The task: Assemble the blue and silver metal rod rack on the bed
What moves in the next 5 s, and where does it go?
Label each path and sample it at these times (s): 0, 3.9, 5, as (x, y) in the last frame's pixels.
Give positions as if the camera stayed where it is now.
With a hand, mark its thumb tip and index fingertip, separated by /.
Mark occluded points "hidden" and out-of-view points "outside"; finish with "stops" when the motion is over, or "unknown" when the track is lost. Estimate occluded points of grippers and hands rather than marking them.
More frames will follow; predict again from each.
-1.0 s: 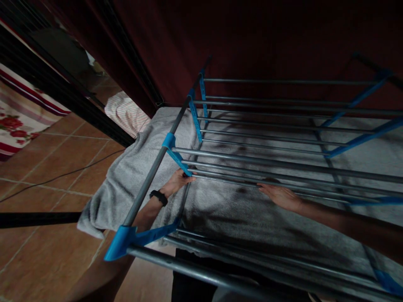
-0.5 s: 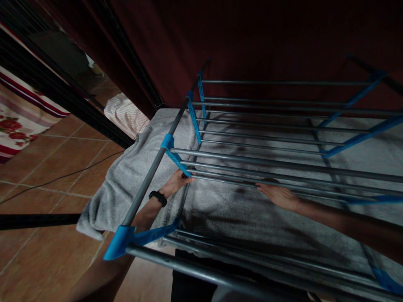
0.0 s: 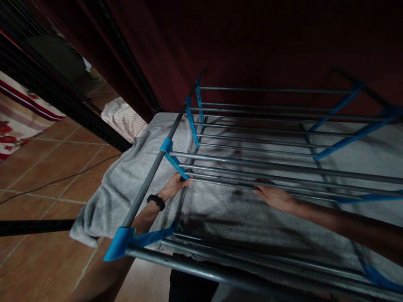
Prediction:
blue and silver metal rod rack: (266, 165) (243, 157) (252, 163)
left hand: (195, 181)/(193, 179) (202, 275)/(209, 261) (254, 249)/(271, 242)

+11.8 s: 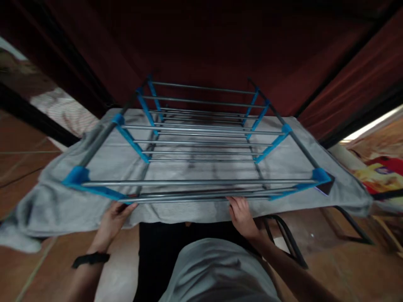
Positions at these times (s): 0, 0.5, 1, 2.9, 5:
blue and silver metal rod rack: (201, 144) (213, 148) (212, 148) (196, 141) (201, 141)
right hand: (232, 209)/(226, 200) (214, 205)/(211, 204) (213, 205)/(210, 201) (209, 225)/(200, 220) (199, 193)/(191, 193)

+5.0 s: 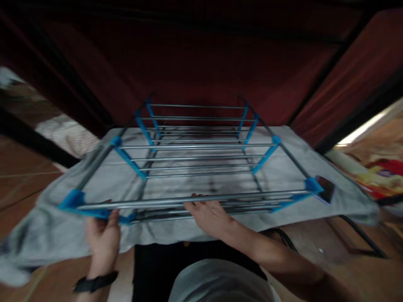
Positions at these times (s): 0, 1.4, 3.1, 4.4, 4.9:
blue and silver metal rod rack: (197, 156) (197, 163) (197, 162) (194, 164) (197, 163)
left hand: (123, 206)/(115, 206) (116, 212)/(114, 208) (121, 209)/(116, 198) (117, 215)/(123, 214) (117, 218)/(123, 213)
right hand: (196, 209)/(188, 209) (103, 220)/(110, 208) unknown

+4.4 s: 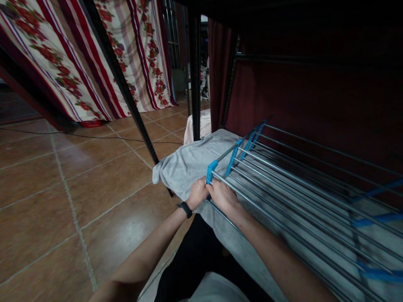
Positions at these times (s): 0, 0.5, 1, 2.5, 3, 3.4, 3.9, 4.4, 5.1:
blue and silver metal rod rack: (290, 193) (291, 194) (289, 194) (301, 201) (297, 200) stops
left hand: (210, 184)/(212, 187) (208, 186)/(211, 186) (209, 186)/(210, 185) (213, 191)/(208, 187) (210, 197)/(209, 195) stops

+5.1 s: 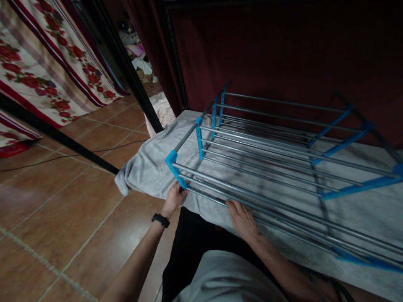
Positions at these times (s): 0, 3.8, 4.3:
left hand: (188, 190)/(189, 189) (175, 187)/(177, 179) (172, 187)/(174, 177)

